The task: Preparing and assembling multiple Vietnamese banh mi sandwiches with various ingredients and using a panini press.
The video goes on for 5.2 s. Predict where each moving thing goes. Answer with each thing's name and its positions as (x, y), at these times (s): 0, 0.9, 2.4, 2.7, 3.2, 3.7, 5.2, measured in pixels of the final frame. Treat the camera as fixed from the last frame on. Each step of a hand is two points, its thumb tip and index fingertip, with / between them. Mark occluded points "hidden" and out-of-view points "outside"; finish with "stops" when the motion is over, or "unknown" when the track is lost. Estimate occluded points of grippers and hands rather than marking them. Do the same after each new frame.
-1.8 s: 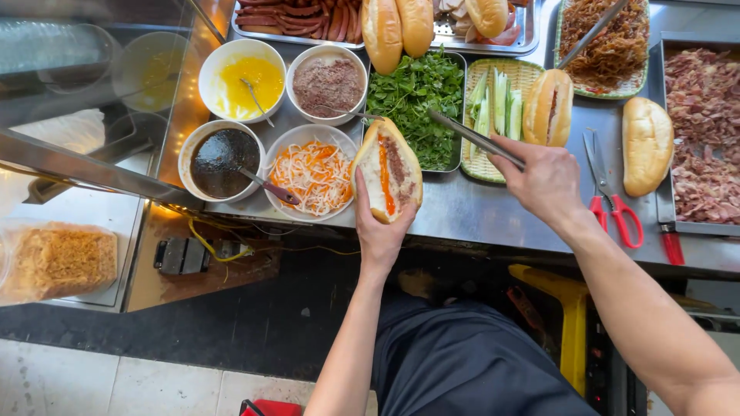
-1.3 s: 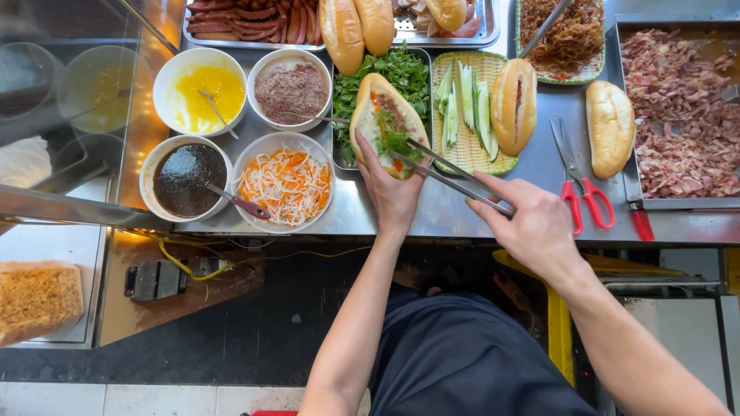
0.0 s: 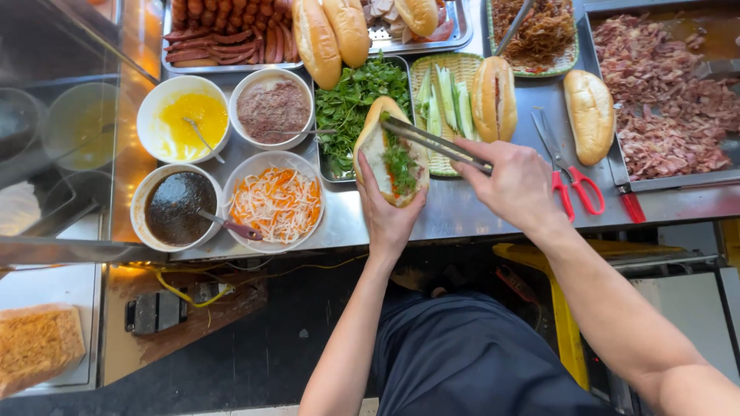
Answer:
metal tongs: (437, 143) (477, 141) (531, 174) (638, 159) (712, 167) (678, 142) (437, 172)
split baguette roll: (391, 153) (398, 152) (464, 125) (553, 129) (560, 109) (540, 115) (540, 115)
split baguette roll: (590, 117) (590, 117) (590, 117) (590, 117) (590, 117) (595, 109) (375, 129)
bunch of cilantro: (399, 162) (400, 156) (458, 143) (542, 142) (555, 119) (546, 118) (546, 118)
cucumber slice: hidden hidden (474, 110) (563, 127) (587, 94) hidden hidden
left hand: (426, 190)/(356, 148) (432, 188)/(367, 144) (502, 177)/(445, 120) (591, 177)/(543, 117) (643, 127)/(641, 86) (627, 111)/(620, 82) (414, 162)/(341, 128)
right hand: (465, 169)/(461, 142) (489, 161)/(496, 148) (536, 209)/(547, 182) (645, 195)/(660, 165) (725, 194)/(722, 183) (703, 172)/(691, 158) (460, 199)/(456, 169)

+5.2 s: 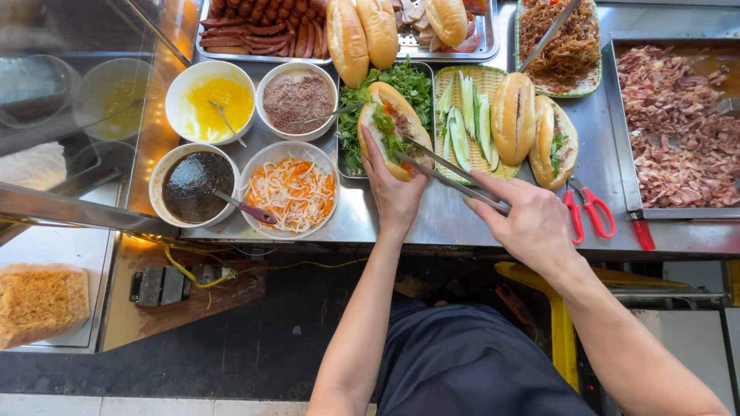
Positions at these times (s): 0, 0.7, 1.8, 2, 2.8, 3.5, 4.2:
metal tongs: (454, 176) (493, 142) (551, 187) (610, 185) (687, 175) (477, 189) (437, 128)
split baguette roll: (394, 131) (398, 152) (469, 145) (541, 158) (618, 145) stops
split baguette roll: (513, 118) (513, 118) (513, 118) (513, 118) (516, 112) (407, 162) (373, 165)
bunch of cilantro: (390, 133) (402, 159) (478, 152) (555, 164) hidden hidden hidden
cucumber slice: hidden hidden (486, 137) (564, 154) hidden hidden hidden
left hand: (431, 165)/(363, 124) (436, 184)/(368, 141) (506, 179)/(454, 129) (581, 204)/(542, 134) (529, 117)/(514, 104) (411, 189)/(414, 171) (405, 199)/(347, 164)
right hand: (474, 204)/(474, 174) (502, 177)/(510, 148) (558, 223)/(569, 198) (619, 225)/(637, 196) (699, 209)/(699, 188) (518, 209)/(507, 193) (451, 148)/(450, 132)

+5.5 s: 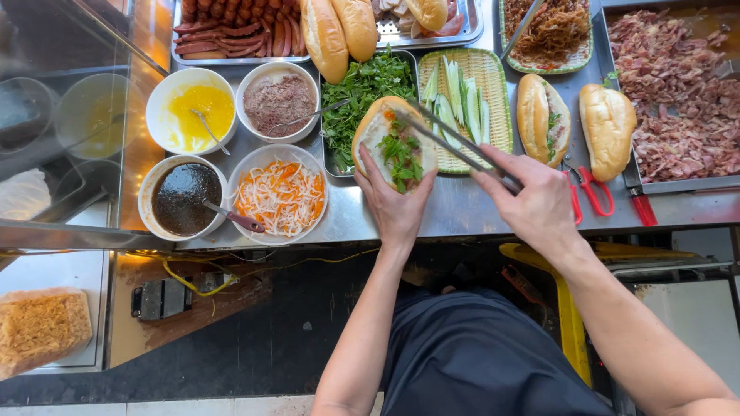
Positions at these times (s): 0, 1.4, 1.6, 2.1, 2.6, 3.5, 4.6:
metal tongs: (460, 146) outside outside outside outside outside (297, 243)
split baguette roll: (394, 144) (656, 128) (725, 124) outside (735, 92) outside (212, 328)
bunch of cilantro: (400, 156) (639, 139) (703, 138) outside (701, 127) outside (227, 306)
cucumber slice: hidden (619, 135) (682, 131) (726, 117) (682, 116) hidden hidden
portion of chopped pork: hidden hidden (736, 126) outside (703, 83) outside (220, 317)
left hand: (437, 174)/(362, 143) (642, 186)/(590, 121) (710, 181)/(654, 115) outside/(700, 89) (711, 156)/(667, 86) outside/(717, 74) (291, 322)/(189, 339)
right hand: (479, 176)/(482, 147) outside outside outside outside outside (344, 220)/(329, 201)

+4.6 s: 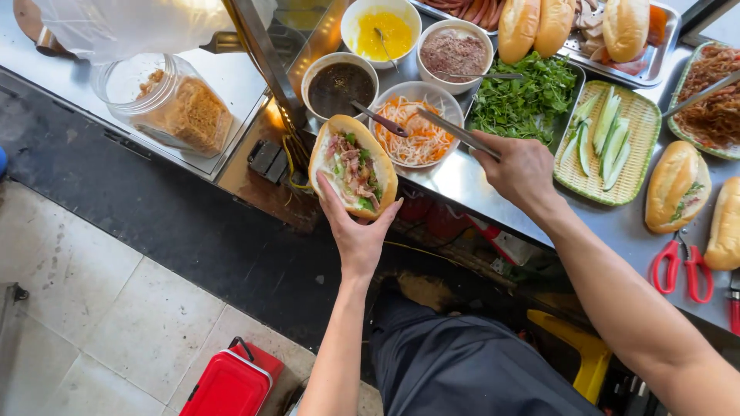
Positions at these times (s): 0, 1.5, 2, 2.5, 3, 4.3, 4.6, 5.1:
metal tongs: (460, 134) (468, 117) (586, 109) (538, 125) (400, 67) stops
split baguette roll: (353, 166) (404, 115) (463, 132) (362, 168) (301, 153) (315, 84) (309, 95) (297, 125)
sauce ladle with brown handle: (370, 114) (370, 114) (370, 114) (370, 114) (377, 80) (413, 50) (382, 74) (349, 86)
bunch of cilantro: (364, 162) (425, 141) (488, 151) (378, 165) (314, 145) (328, 67) (321, 77) (310, 115)
portion of chopped pork: (354, 168) (408, 133) (471, 133) (345, 146) (290, 128) hidden hidden hidden
portion of pickled carrot and daikon: hidden (400, 103) (463, 134) (363, 169) (303, 156) (315, 82) (309, 94) (297, 125)
left hand: (403, 205)/(320, 172) (446, 159)/(370, 114) (505, 175)/(426, 133) (370, 205)/(330, 175) (301, 189)/(272, 154) (309, 133)/(287, 74) (302, 140)/(283, 87) (293, 170)/(270, 121)
right hand: (479, 155)/(474, 134) (498, 174)/(499, 139) (562, 165)/(561, 129) (522, 153)/(534, 126) (373, 77)/(373, 65) (474, 63)/(475, 60) (436, 97)/(437, 91) (373, 115)/(377, 101)

